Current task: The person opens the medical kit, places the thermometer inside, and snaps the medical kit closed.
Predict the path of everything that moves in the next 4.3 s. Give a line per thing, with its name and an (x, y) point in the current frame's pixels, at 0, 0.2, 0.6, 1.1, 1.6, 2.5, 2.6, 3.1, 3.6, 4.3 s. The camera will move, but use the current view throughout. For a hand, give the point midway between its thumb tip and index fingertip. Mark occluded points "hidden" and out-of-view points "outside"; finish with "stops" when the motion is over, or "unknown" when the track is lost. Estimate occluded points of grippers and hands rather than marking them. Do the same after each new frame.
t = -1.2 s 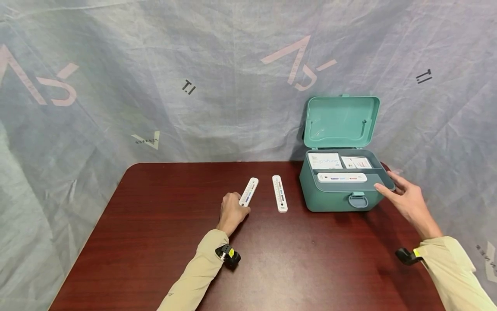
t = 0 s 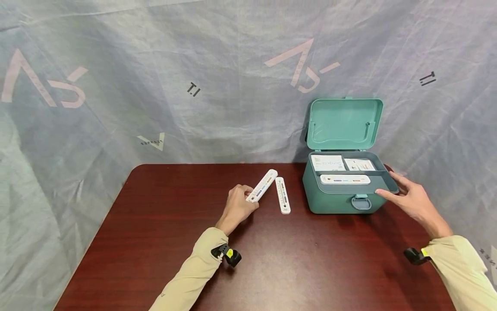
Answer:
white thermometer case: (262, 187) (267, 185) (278, 181) (287, 178) (293, 176) (310, 178) (311, 178) (315, 176) (324, 176) (334, 176)
left hand: (256, 199) (259, 197) (269, 194) (277, 189) (283, 186) (297, 184) (298, 184) (302, 181) (309, 180) (319, 180)

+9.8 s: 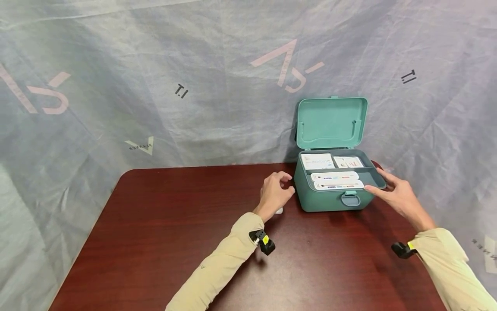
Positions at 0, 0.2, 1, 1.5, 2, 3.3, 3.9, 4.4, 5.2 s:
white thermometer case: (279, 210) (279, 210) (279, 210) (274, 197) (273, 193) (273, 182) (274, 179) (277, 176) (287, 172)
left hand: (293, 184) (290, 186) (280, 200) (277, 202) (272, 205) (266, 193) (264, 190) (267, 186) (274, 182)

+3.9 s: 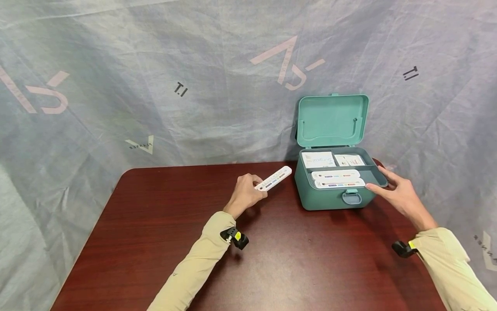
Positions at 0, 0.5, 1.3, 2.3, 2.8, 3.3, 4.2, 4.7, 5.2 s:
white thermometer case: (273, 179) (277, 175) (285, 172) (297, 173) (305, 174) (313, 174) (325, 174) (330, 175) (332, 175)
left hand: (265, 189) (267, 185) (274, 181) (286, 181) (293, 180) (300, 179) (311, 178) (317, 177) (318, 177)

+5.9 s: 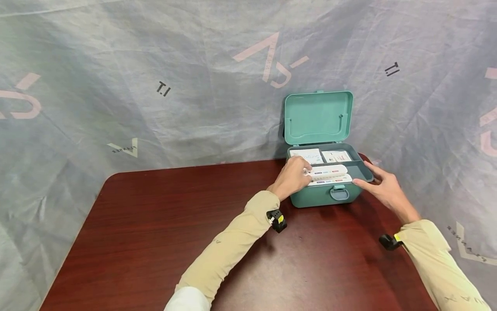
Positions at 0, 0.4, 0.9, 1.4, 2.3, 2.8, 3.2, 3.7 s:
left hand: (311, 173) (313, 176) (313, 176) (310, 170) (283, 143) (278, 133) (280, 132) (285, 137)
right hand: (363, 170) (363, 171) (362, 171) (363, 172) (361, 156) (360, 136) (354, 125) (349, 123)

